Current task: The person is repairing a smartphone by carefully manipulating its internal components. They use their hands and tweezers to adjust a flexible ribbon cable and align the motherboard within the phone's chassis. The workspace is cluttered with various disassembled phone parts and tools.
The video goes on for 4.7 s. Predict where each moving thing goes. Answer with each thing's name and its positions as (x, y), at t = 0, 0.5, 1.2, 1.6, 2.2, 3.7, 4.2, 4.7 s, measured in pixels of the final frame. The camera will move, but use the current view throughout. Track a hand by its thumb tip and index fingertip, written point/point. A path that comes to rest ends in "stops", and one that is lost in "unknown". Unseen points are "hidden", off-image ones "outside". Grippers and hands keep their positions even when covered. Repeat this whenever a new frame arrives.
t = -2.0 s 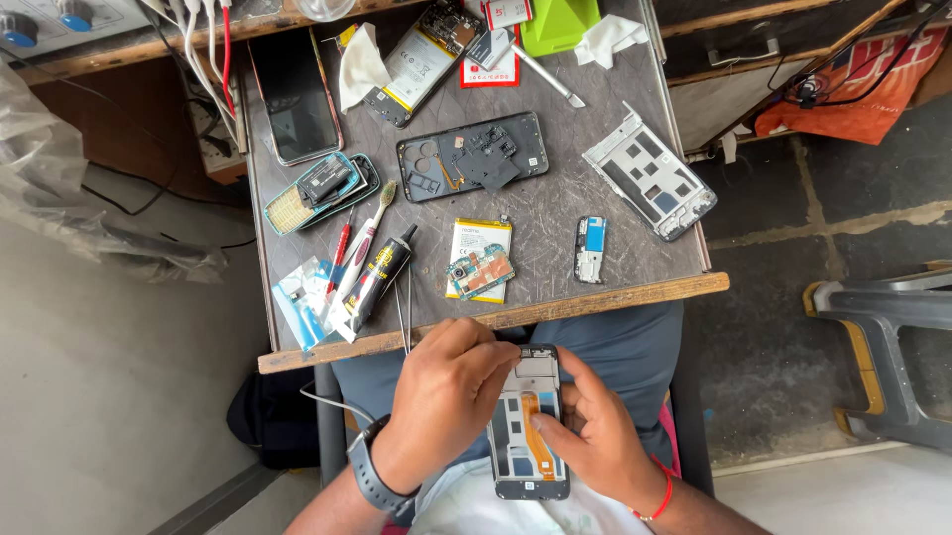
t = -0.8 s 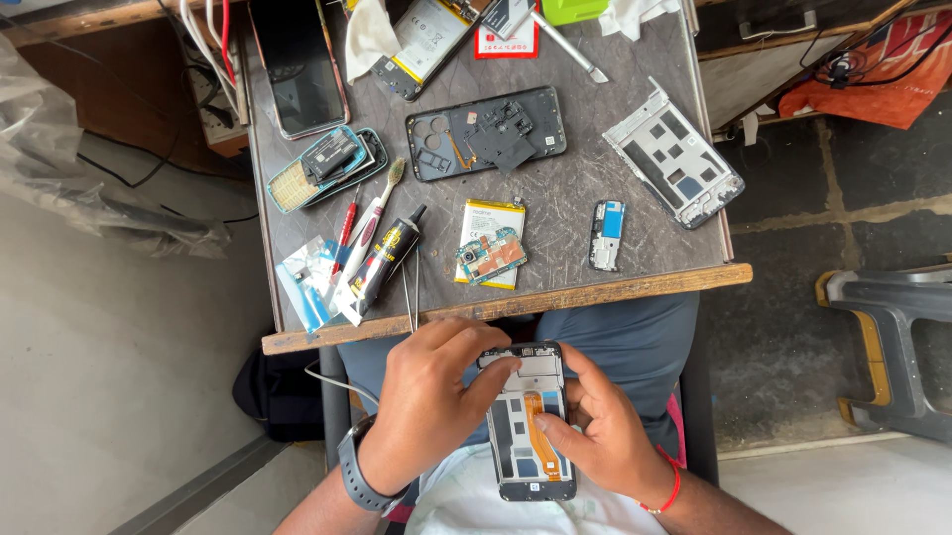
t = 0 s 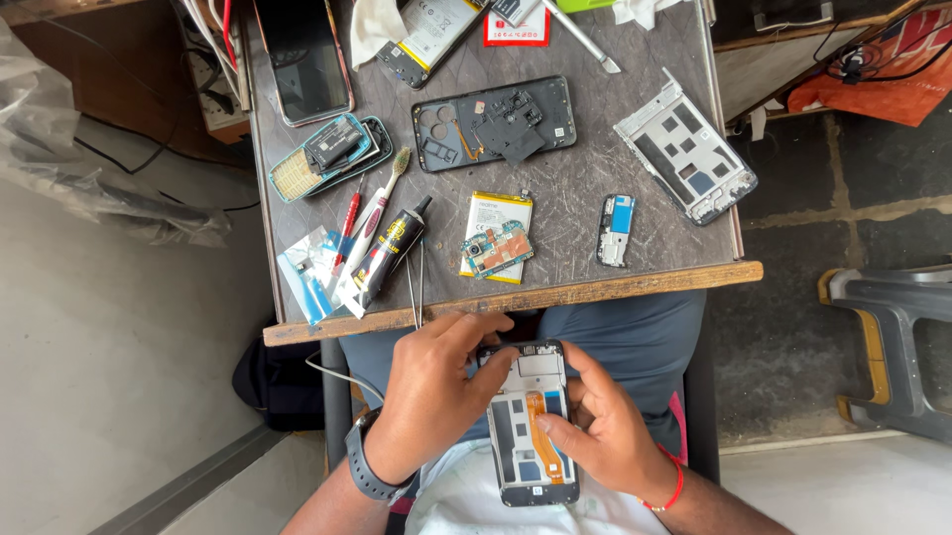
phone chassis with orange ribbon cable: (530, 424) (563, 402) (558, 398) (554, 401) (555, 401) (553, 407) (551, 411) (545, 409)
motherboard with copper shield: (497, 248) (506, 256) (555, 331) (568, 342) (558, 348) (565, 355) (567, 362) (550, 357)
left hand: (510, 357)/(506, 324) (495, 276)/(480, 239) (535, 358)/(540, 294) (538, 374)/(558, 305) (533, 366)/(540, 304) (540, 384)/(554, 334) (544, 389)/(558, 343) (504, 371)/(503, 318)
right hand: (546, 422)/(556, 347) (577, 400)/(599, 324) (568, 397)/(605, 312) (563, 400)/(608, 313) (564, 402)/(606, 312) (563, 399)/(571, 328) (572, 389)/(559, 336) (579, 385)/(581, 325)

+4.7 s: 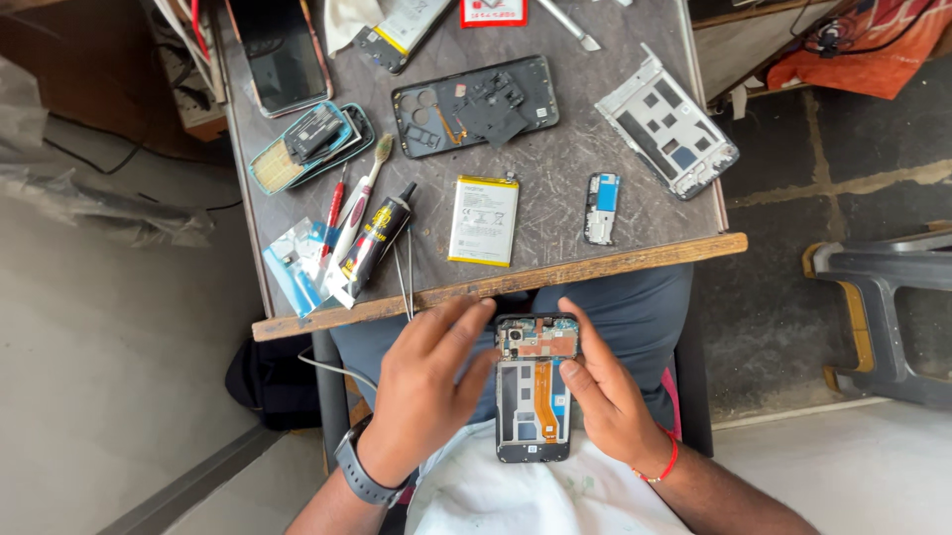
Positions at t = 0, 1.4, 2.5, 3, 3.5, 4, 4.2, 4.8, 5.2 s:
phone chassis with orange ribbon cable: (534, 389) (531, 406) (531, 411) (531, 411) (536, 411) (542, 411) (545, 412) (549, 417) (549, 421)
motherboard with copper shield: (537, 337) (534, 355) (532, 360) (529, 361) (535, 363) (541, 361) (545, 363) (546, 370) (544, 371)
left hand: (490, 354)/(486, 301) (499, 363)/(500, 329) (496, 364)/(499, 336) (487, 369)/(494, 339) (495, 371)/(498, 334) (516, 393)/(500, 324) (519, 392)/(502, 326) (505, 389)/(508, 342) (503, 387)/(508, 349)
right hand: (567, 364)/(566, 304) (561, 380)/(566, 327) (555, 379)/(556, 352) (574, 372)/(559, 357) (581, 378)/(574, 364) (586, 380)/(573, 349) (592, 380)/(574, 360) (593, 380)/(584, 373) (590, 385)/(587, 379)

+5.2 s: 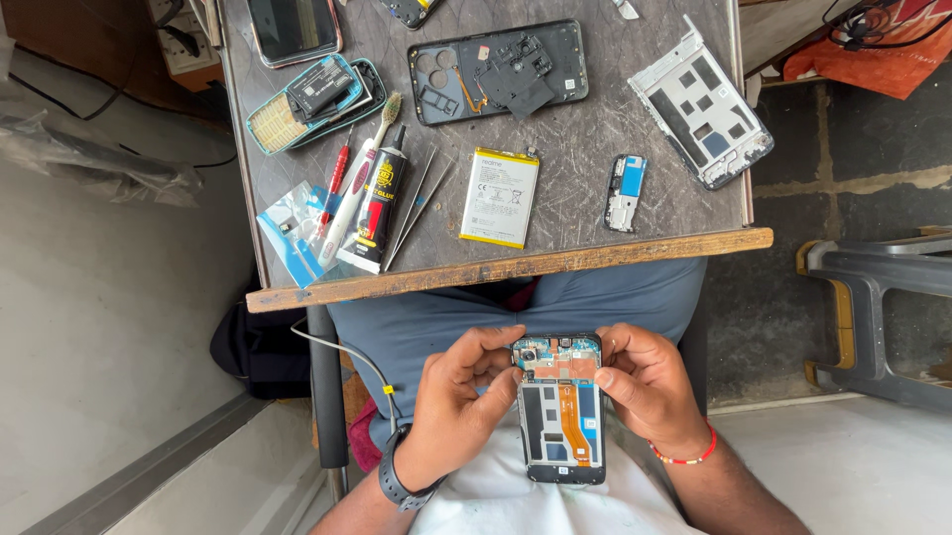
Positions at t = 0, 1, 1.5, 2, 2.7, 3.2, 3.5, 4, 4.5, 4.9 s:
motherboard with copper shield: (558, 358) (557, 354) (563, 349) (562, 352) (562, 348) (560, 352) (560, 354) (570, 363) (567, 374) (561, 384)
left hand: (515, 374)/(522, 334) (533, 385)/(513, 324) (525, 395)/(547, 355) (529, 393)/(546, 356) (535, 382)/(547, 349) (538, 379)/(522, 318) (539, 382)/(514, 316) (532, 386)/(532, 327) (524, 373)/(531, 344) (517, 371)/(522, 366)
right hand: (604, 375)/(600, 367) (591, 376)/(595, 340) (591, 378)/(611, 323) (593, 378)/(607, 334) (591, 388)/(606, 343) (591, 388)/(606, 328) (609, 377)/(590, 341) (610, 370)/(609, 363) (603, 385)/(617, 385) (603, 394)/(608, 395)

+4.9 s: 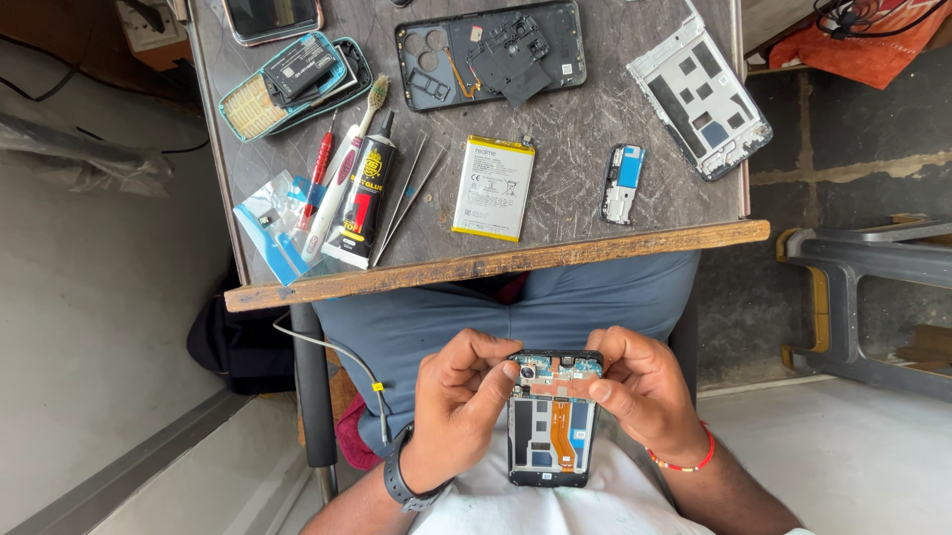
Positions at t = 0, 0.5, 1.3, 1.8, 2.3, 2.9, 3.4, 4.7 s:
phone chassis with orange ribbon cable: (553, 419) (551, 416) (550, 418) (547, 418) (547, 420) (548, 417) (551, 415) (531, 399)
motherboard with copper shield: (556, 376) (552, 371) (552, 369) (548, 368) (547, 369) (549, 367) (553, 364) (539, 334)
left hand: (511, 364)/(516, 359) (508, 358)/(515, 344) (514, 359)/(518, 348) (511, 360)/(515, 349) (515, 359)/(516, 355) (512, 362)/(510, 352) (514, 375)/(516, 341) (523, 356)/(508, 296)
right hand: (599, 386)/(603, 386) (578, 404)/(600, 339) (578, 393)/(594, 344) (577, 389)/(588, 349) (577, 392)/(584, 352) (576, 389)/(573, 362) (583, 382)/(591, 368) (588, 345)/(566, 345)

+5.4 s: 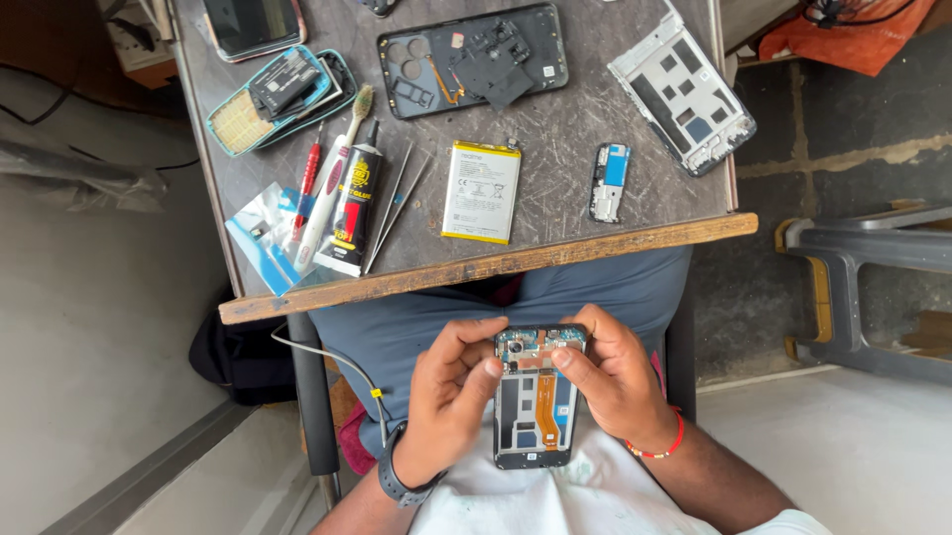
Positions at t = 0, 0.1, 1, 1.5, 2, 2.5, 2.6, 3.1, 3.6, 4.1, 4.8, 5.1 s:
phone chassis with orange ribbon cable: (535, 397) (536, 400) (535, 409) (537, 398) (534, 394) (530, 372) (527, 374) (528, 353) (526, 327) stops
motherboard with copper shield: (540, 349) (540, 354) (538, 372) (547, 365) (540, 364) (536, 340) (537, 341) (538, 313) (536, 295) (533, 296) stops
left hand: (499, 360)/(503, 327) (496, 353)/(502, 336) (508, 374)/(493, 340) (548, 397)/(530, 337) (540, 390)/(534, 357) (536, 360)/(510, 298) (531, 365)/(513, 298) (527, 339)/(507, 275) (525, 321)/(496, 253) (522, 319)/(482, 252) (525, 329)/(497, 272) (530, 325)/(499, 269)
right hand: (558, 353)/(563, 351) (559, 358)/(561, 354) (549, 384)/(563, 380) (567, 380)/(571, 373) (558, 378)/(560, 373) (558, 359)/(556, 335) (558, 363)/(553, 334) (555, 334)/(550, 296) (548, 317)/(547, 276) (549, 319)/(541, 278) (554, 328)/(543, 289) (551, 323)/(543, 290)

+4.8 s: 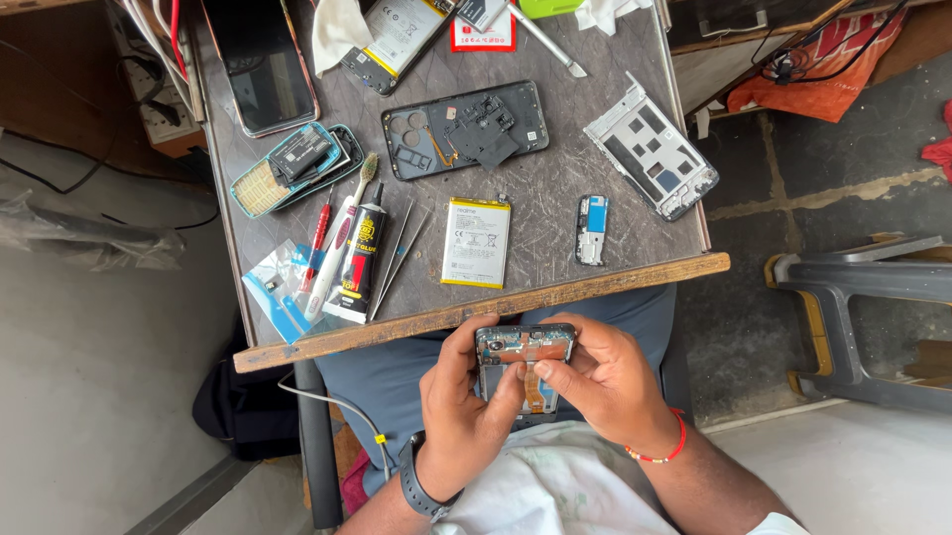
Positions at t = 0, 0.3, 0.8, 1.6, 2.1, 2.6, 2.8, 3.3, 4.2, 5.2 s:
phone chassis with orange ribbon cable: (522, 372) (522, 369) (524, 370) (522, 369) (526, 390) (520, 392) (522, 393) (537, 389) (495, 331) (517, 355)
motherboard with copper shield: (524, 345) (527, 344) (529, 352) (527, 339) (527, 344) (520, 346) (525, 348) (546, 332) (497, 273) (527, 298)
left hand: (519, 369)/(491, 317) (523, 365)/(492, 314) (526, 364)/(496, 324) (512, 366)/(490, 315) (484, 350)/(495, 331) (476, 347)/(485, 333) (481, 349)/(483, 333) (477, 354)/(476, 318) (487, 357)/(467, 304) (504, 378)/(491, 320)
right hand: (546, 368)/(535, 332) (544, 363)/(536, 333) (544, 369)/(539, 343) (539, 359)/(530, 322) (540, 368)/(530, 328) (541, 359)/(528, 347) (543, 355)/(531, 346) (566, 338)/(548, 323) (536, 386)/(526, 353) (565, 328)/(561, 276)

